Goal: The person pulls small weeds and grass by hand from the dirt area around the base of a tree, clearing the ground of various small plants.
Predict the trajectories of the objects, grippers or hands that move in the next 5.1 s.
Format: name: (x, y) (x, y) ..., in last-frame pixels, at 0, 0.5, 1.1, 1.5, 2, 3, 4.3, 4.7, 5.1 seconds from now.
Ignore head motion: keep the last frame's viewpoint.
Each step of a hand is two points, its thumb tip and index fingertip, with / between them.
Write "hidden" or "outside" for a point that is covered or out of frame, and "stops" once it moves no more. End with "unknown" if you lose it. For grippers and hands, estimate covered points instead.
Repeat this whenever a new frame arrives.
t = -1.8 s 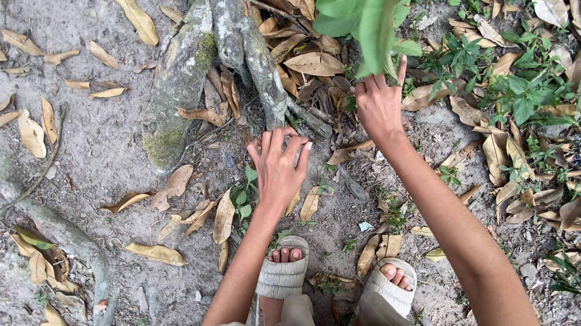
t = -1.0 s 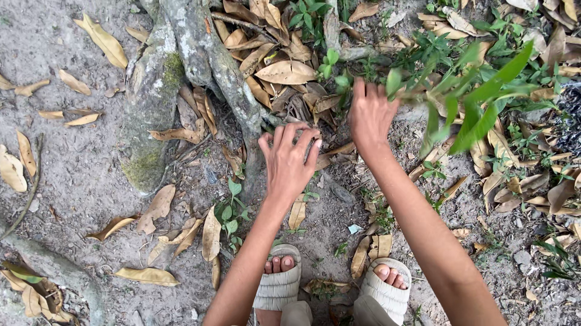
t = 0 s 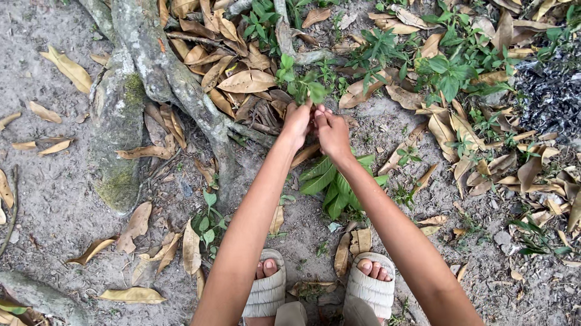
broad-leaved green sapling: (338, 181) (336, 189) (296, 56) (274, 46) stops
left hand: (308, 97)/(318, 102) (302, 106)/(319, 115) (305, 128)/(307, 107) (313, 120)/(314, 109) (315, 132)/(310, 107) (325, 186)/(332, 172) (391, 153)/(389, 157) (417, 117)/(416, 122) (409, 127)/(408, 114)
right hand: (317, 108)/(315, 121) (311, 132)/(309, 133) (315, 147)/(313, 141) (333, 103)/(341, 83) (384, 90)/(387, 90) (327, 216)/(336, 200) (417, 125)/(420, 122) (415, 113)/(418, 111) (417, 115)/(418, 117)

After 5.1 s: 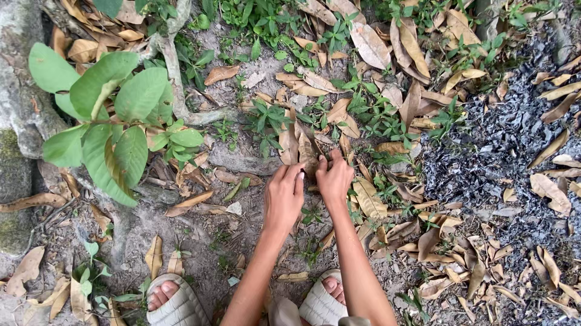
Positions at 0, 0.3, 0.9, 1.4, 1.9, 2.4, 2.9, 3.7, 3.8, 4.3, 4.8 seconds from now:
pale brown dry leaf: (307, 152) (307, 152) (306, 159) (222, 155) (225, 168) stops
yellow-brown dry leaf: hidden hidden (335, 188) (253, 192) (237, 205) stops
large tan ribbed leaf: (369, 198) (369, 198) (369, 198) (369, 198) (369, 198) (369, 198) (369, 198) (369, 198) (369, 198) (369, 198) (395, 234)
green weed clump: hidden hidden (370, 125) (370, 125) (394, 128) hidden hidden hidden hidden hidden hidden
left hand: (300, 176)/(300, 163) (312, 161)/(310, 154) (323, 168)/(314, 166) (245, 188)/(233, 183) (308, 200)/(298, 192) (328, 181)/(320, 174) (370, 152)/(368, 153) (331, 183)/(326, 191) (313, 186)/(308, 179) (321, 189)/(319, 178) (365, 187)/(364, 177)
right hand: (325, 158)/(327, 160) (327, 156)/(331, 157) (313, 197)/(312, 192) (262, 225)/(264, 222) (368, 155)/(370, 131) (375, 141)/(377, 145) (371, 152)/(370, 155) (331, 206)/(327, 203) (307, 214)/(305, 208) (342, 187)/(356, 173) (389, 242)/(388, 239)

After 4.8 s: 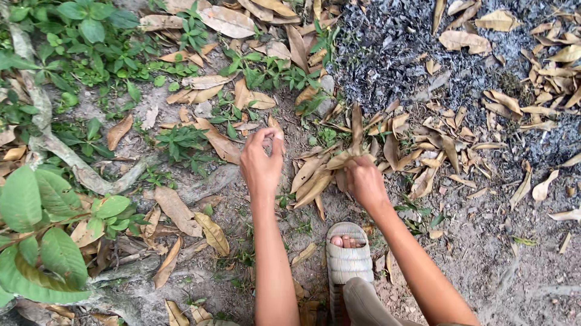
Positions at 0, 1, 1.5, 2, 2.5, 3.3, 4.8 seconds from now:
large tan ribbed leaf: (347, 158) (384, 192) (384, 192) (384, 192) (384, 192) (384, 192) hidden
small grass tuft: hidden hidden hidden hidden hidden (308, 184) (320, 185)
left hand: (278, 138)/(273, 131) (304, 154)/(300, 145) (293, 154)/(289, 148) (293, 157)/(290, 148) (294, 158)/(292, 150) (299, 161)/(299, 152) (310, 163)/(310, 155)
right hand: (349, 169)/(347, 167) (318, 140)/(326, 133) (328, 159)/(328, 161) (296, 212)/(294, 207) (321, 166)/(322, 145) (314, 171)/(314, 164) (346, 181)/(337, 167)

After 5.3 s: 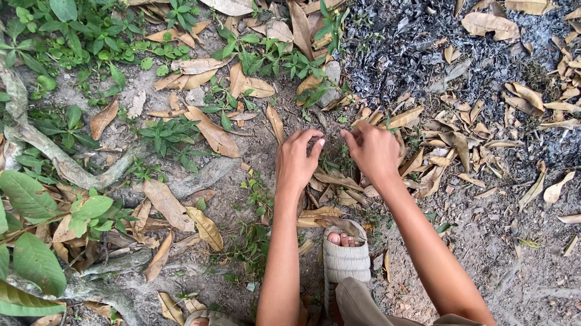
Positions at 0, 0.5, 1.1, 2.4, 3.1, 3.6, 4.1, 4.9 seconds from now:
small green weed sprig: hidden (312, 99) (312, 99) (312, 99) (303, 65) (285, 153) (285, 153) hidden
left hand: (321, 142)/(321, 134) (319, 148)/(318, 139) (324, 154)/(317, 161) (292, 152)/(288, 143) (269, 142)/(267, 136) (266, 145)/(265, 138) (266, 150)/(265, 142) (204, 163)/(196, 156)
right hand: (343, 136)/(355, 141) (340, 128)/(343, 131) (333, 148)/(336, 155) (285, 113)/(283, 102) (307, 93)/(302, 81) (297, 109)/(295, 96) (316, 69)/(317, 65) (222, 158)/(207, 150)

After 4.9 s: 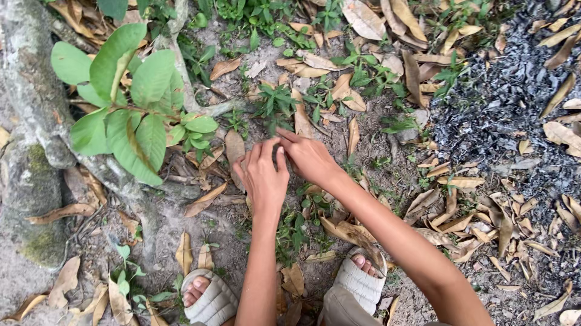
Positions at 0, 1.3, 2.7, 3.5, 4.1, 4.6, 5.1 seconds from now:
left hand: (279, 150)/(275, 141) (258, 148)/(254, 140) (254, 145)/(250, 138) (244, 121)/(240, 117) (236, 133)/(231, 126) (242, 138)/(238, 131) (242, 140)/(238, 133)
right hand: (289, 154)/(281, 141) (280, 133)/(293, 143) (281, 126)/(277, 121) (309, 137)/(317, 124) (259, 121)/(243, 108) (265, 113)/(263, 107) (260, 135)/(262, 133)

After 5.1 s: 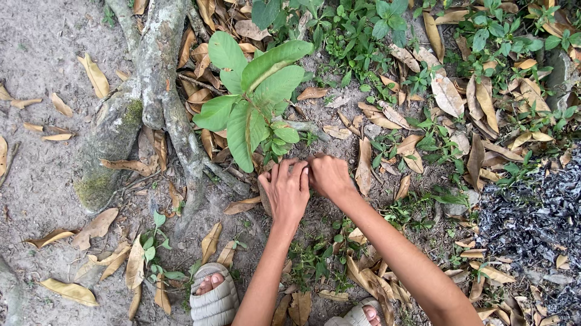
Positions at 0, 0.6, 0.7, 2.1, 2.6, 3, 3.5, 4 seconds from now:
right hand: (313, 169)/(315, 168) (313, 165)/(308, 144) (318, 163)/(315, 144) (318, 157)/(317, 149) (340, 213)/(342, 189) (323, 170)/(314, 142) (326, 164)/(324, 157) (331, 157)/(326, 140)

